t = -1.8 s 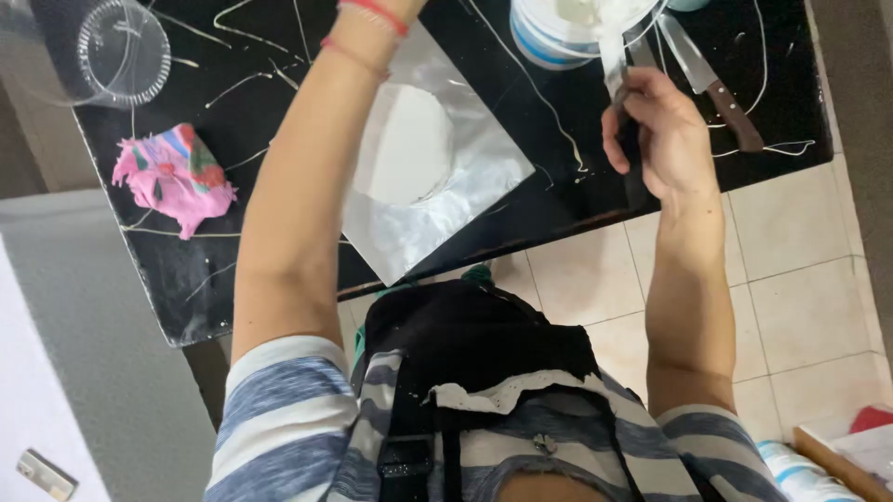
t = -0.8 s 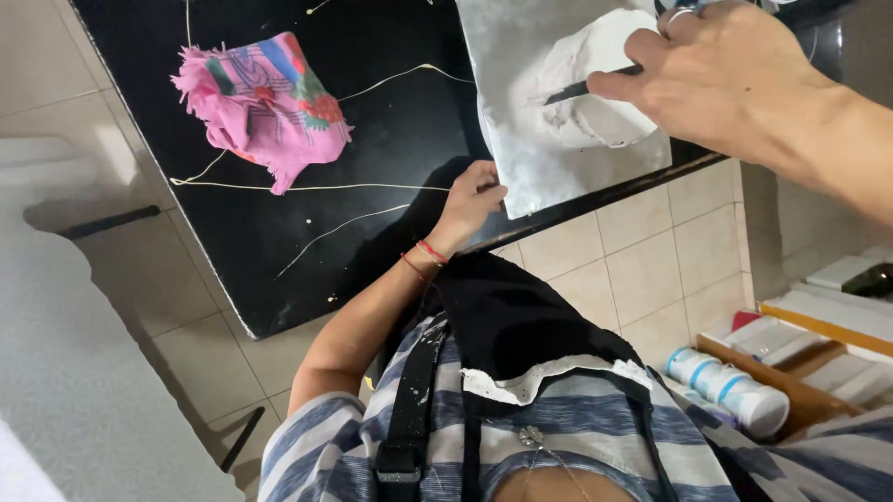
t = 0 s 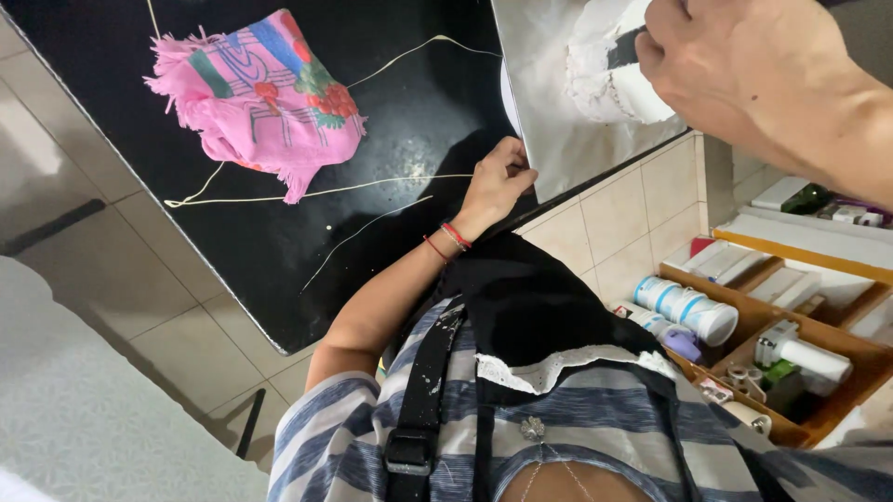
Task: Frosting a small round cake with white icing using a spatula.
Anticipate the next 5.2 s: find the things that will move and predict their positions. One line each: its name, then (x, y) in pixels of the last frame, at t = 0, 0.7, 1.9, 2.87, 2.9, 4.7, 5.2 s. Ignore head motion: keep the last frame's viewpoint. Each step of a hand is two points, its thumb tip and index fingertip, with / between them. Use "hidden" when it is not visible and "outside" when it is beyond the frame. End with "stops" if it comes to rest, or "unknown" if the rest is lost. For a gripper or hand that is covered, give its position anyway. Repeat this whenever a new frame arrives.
black-handled icing spatula: (631, 47) (583, 59) (583, 44) (594, 12) (595, 14) hidden (597, 43)
white round cake on square silver board: (611, 67) (603, 63) (616, 71) (628, 69) (627, 69) (630, 65) (614, 85)
right hand: (708, 67)/(688, 42) (652, 76)/(636, 50) (659, 50)/(639, 31) (665, 37)/(645, 21) (665, 41)/(645, 24) unknown

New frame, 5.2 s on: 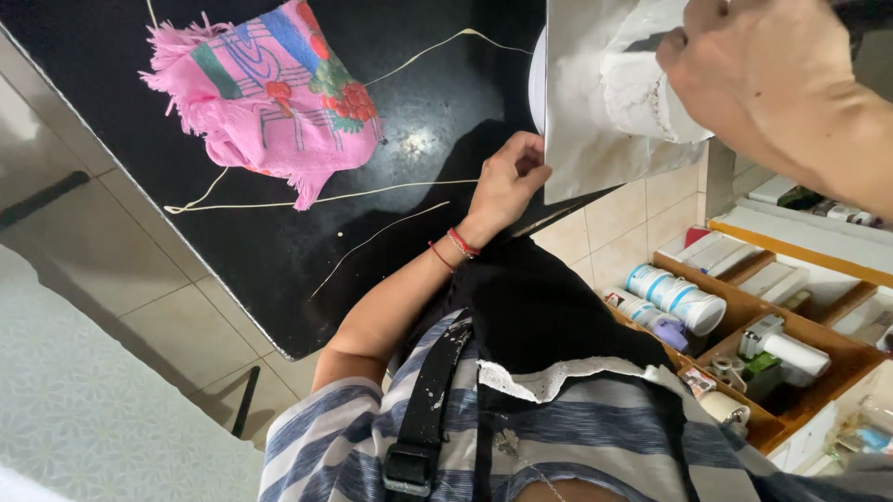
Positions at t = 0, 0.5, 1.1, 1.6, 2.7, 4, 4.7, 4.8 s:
black-handled icing spatula: (649, 45) (666, 56) (649, 91) (640, 83) (636, 79) (652, 86) (667, 11) outside
white round cake on square silver board: (645, 84) (654, 83) (648, 70) (638, 73) (633, 77) (642, 72) (662, 65) (658, 69)
left hand: (547, 170)/(542, 153) (539, 163)/(536, 144) (533, 156)/(530, 136) (531, 155)/(529, 132) (531, 156)/(528, 134) (525, 158)/(521, 137) (533, 169)/(529, 158) (531, 166)/(529, 158)
right hand: (724, 74)/(707, 50) (741, 69)/(714, 40) (717, 93)/(711, 84) (716, 76)/(709, 66) (704, 81)/(701, 71) (726, 94)/(714, 77) (728, 14)/(710, 0) (711, 15)/(714, 1)

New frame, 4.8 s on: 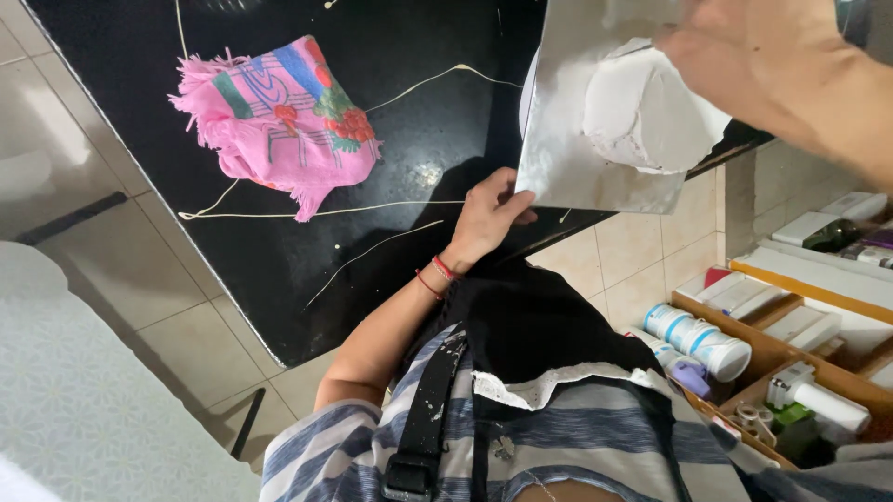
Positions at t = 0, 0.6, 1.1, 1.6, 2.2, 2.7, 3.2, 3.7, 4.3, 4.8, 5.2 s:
black-handled icing spatula: (645, 46) (637, 70) (669, 30) (625, 120) (630, 94) (630, 57) (648, 44) (667, 16) (624, 63) (628, 82) (654, 29)
white round cake on square silver board: (645, 106) (635, 116) (648, 105) (625, 105) (623, 109) (629, 108) (639, 105) (644, 92) (625, 103) (624, 107) (644, 99)
left hand: (529, 194)/(528, 188) (513, 165)/(511, 160) (514, 169)/(512, 162) (501, 130)/(501, 123) (500, 131)/(500, 125) (500, 136)/(499, 129) (501, 135)/(499, 130) (504, 142)/(501, 136) (501, 122)/(500, 117) stops
right hand: (682, 58)/(686, 47) (711, 86)/(689, 68) (714, 66)/(688, 45) (689, 121)/(682, 114) (699, 106)/(693, 93) (683, 66)/(672, 59) (719, 62)/(698, 32) (687, 51)/(689, 44) (696, 72)/(684, 62) (697, 84)/(686, 77) (708, 73)/(692, 64)

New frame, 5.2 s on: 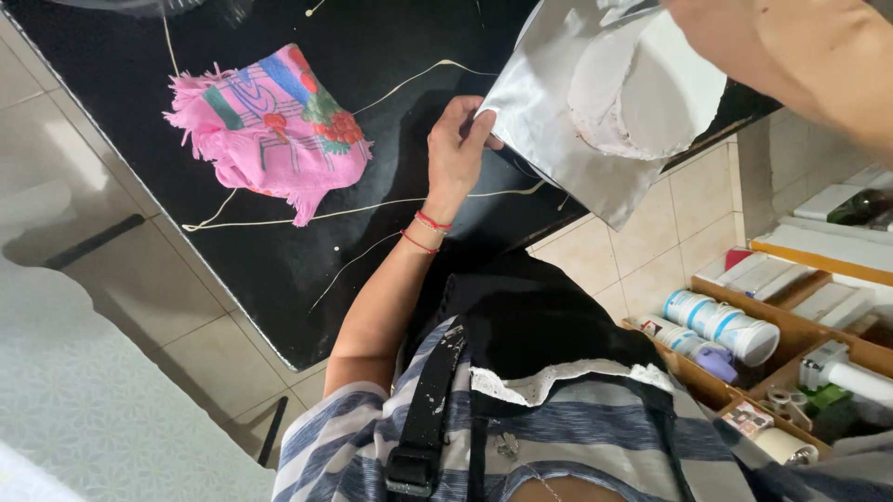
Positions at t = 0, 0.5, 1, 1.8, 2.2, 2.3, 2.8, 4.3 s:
black-handled icing spatula: (639, 11) (707, 122) (708, 283) (787, 254) (788, 266) (791, 263) (813, 241) outside
white round cake on square silver board: (639, 84) (658, 87) (737, 149) stops
left hand: (490, 112)/(489, 107) (485, 88)/(484, 85) (512, 47)/(497, 5) outside outside outside outside outside/(837, 14)
right hand: (701, 52)/(683, 44) (772, 151)/(738, 119) (705, 301)/(694, 291) (774, 279)/(766, 267) (780, 281)/(774, 271) (782, 278)/(778, 267) (800, 257)/(799, 248) outside

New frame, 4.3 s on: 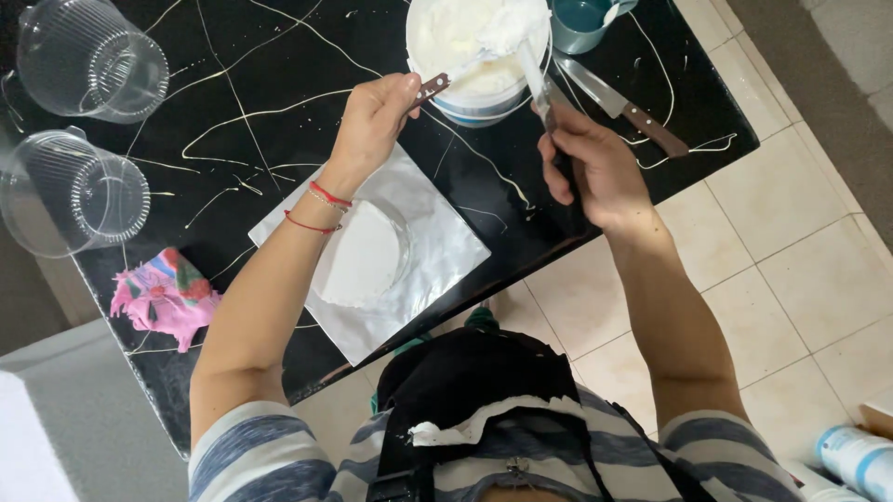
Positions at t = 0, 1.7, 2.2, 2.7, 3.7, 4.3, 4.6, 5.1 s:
black-handled icing spatula: (541, 103) (545, 97) (565, 148) (506, 231) (313, 219) (301, 224) (288, 216) (300, 210)
white round cake on square silver board: (366, 252) (366, 252) (366, 252) (366, 252) (413, 208) (418, 199) stops
right hand: (563, 132)/(538, 110) (561, 115)/(535, 95) (578, 171)/(551, 144) (525, 236)/(499, 218) (331, 219)/(326, 212) (308, 221)/(312, 216) (290, 214)/(296, 207) (303, 202)/(307, 197)

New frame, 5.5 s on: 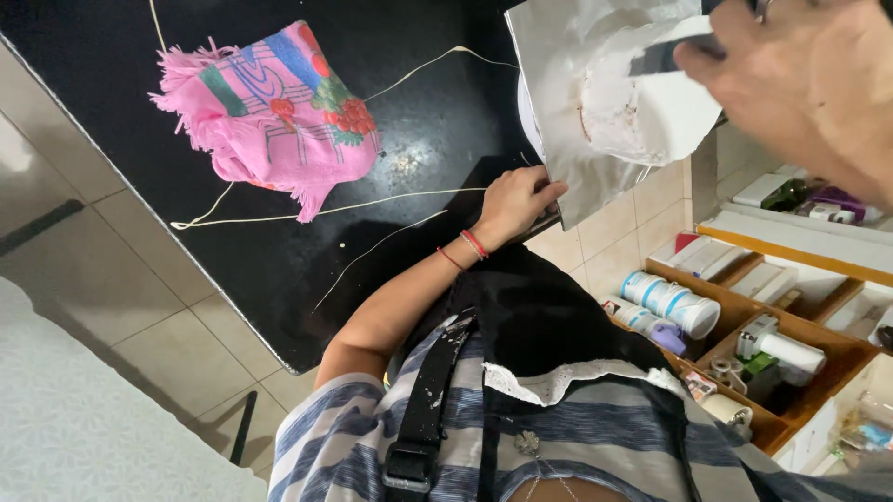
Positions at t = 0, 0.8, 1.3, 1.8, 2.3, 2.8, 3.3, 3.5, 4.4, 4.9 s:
black-handled icing spatula: (670, 56) (684, 45) (675, 55) (657, 40) (636, 57) (626, 67) (659, 11) (670, 8) outside (713, 225)
white round cake on square silver board: (639, 95) (647, 99) (646, 98) (647, 101) (638, 101) (626, 85) (642, 86) (645, 84) (650, 94) (678, 101)
left hand: (562, 187)/(552, 196) (560, 184)/(549, 195) (560, 184)/(551, 193) (560, 185)/(552, 191) (558, 184)/(550, 191) (559, 176)/(550, 185) (559, 178)/(549, 185) (558, 178)/(549, 185) (551, 175)/(538, 183) (602, 146)/(588, 133)
right hand: (732, 83)/(701, 60) (749, 69)/(710, 43) (730, 72)/(706, 55) (705, 83)/(684, 58) (710, 66)/(686, 48) (699, 67)/(680, 51) (748, 13)/(712, 3) (751, 7)/(714, 3) (825, 42)/(801, 10) (717, 238)/(705, 227)

